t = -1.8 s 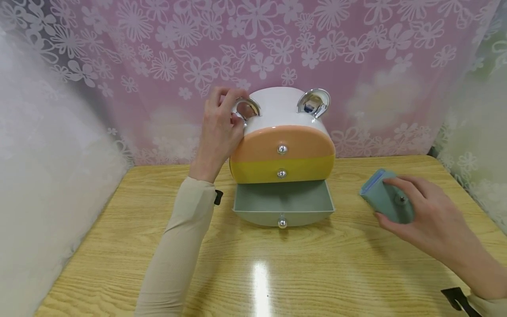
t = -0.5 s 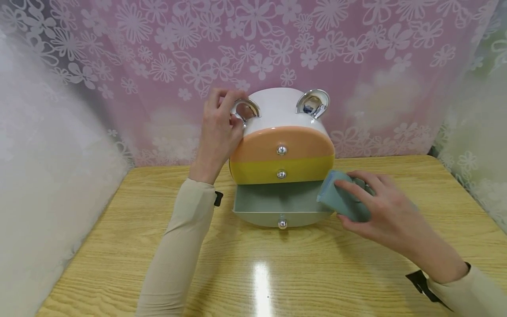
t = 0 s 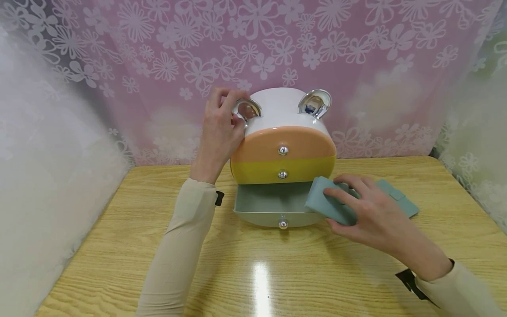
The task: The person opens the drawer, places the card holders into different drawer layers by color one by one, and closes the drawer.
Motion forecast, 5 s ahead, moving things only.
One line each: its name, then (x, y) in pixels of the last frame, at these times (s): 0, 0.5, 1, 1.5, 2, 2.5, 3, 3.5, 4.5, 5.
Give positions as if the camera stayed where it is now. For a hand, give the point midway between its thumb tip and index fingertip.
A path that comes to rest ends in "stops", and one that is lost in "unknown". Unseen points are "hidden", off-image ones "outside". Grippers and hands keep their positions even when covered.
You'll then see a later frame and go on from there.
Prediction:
teal card holder with snap button: (332, 201) (326, 203) (321, 199) (314, 197) (298, 198) (283, 200) stops
teal card holder with strap: (398, 199) (398, 199) (398, 199) (398, 199) (398, 199) (398, 199) (398, 199) (398, 199) (398, 199) (374, 195)
right hand: (330, 205) (326, 208) (320, 203) (316, 203) (320, 200) (322, 198) (327, 192) (342, 190) (365, 191) (371, 195)

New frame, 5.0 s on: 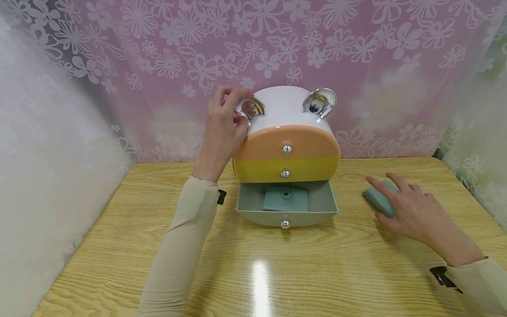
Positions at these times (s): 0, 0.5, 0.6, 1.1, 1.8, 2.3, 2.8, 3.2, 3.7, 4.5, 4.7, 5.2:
teal card holder with strap: (383, 197) (384, 198) (384, 198) (385, 197) (391, 193) (387, 196) (389, 195) (388, 194) (389, 195) (381, 189) (379, 189) (372, 188)
right hand: (374, 196) (380, 200) (380, 201) (379, 199) (383, 195) (387, 199) (394, 199) (395, 199) (395, 195) (395, 193) (393, 194) (388, 193)

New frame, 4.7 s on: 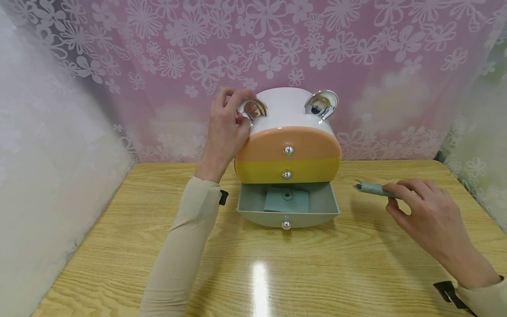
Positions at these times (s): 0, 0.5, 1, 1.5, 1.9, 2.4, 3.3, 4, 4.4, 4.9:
teal card holder with strap: (380, 189) (373, 189) (366, 191) (356, 194) (344, 195) (325, 201) (300, 197) (290, 193) stops
right hand: (393, 194) (388, 194) (381, 196) (370, 200) (360, 202) (339, 204) (311, 200) (302, 196) stops

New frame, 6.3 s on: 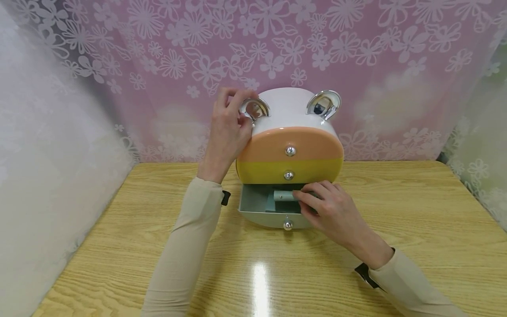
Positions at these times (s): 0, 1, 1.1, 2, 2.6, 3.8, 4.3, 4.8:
right hand: (302, 201) (303, 204) (304, 204) (297, 212) (292, 222) (292, 230) stops

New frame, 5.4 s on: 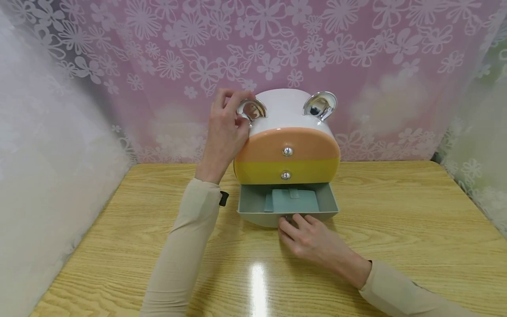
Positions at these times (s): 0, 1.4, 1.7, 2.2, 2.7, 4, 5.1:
green drawer with silver knob: (287, 213) (287, 209) (286, 206) (286, 203) (286, 201) (286, 197) (285, 195)
right hand: (290, 228) (289, 224) (289, 221) (288, 216) (288, 214) (288, 210) (287, 208)

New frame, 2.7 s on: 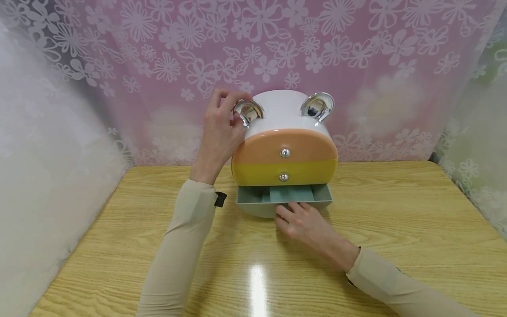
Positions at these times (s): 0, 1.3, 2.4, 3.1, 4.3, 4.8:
green drawer with silver knob: (284, 203) (284, 199) (283, 197) (283, 197) (283, 194) (283, 192)
right hand: (286, 216) (286, 213) (285, 210) (287, 209) (285, 207) (285, 205)

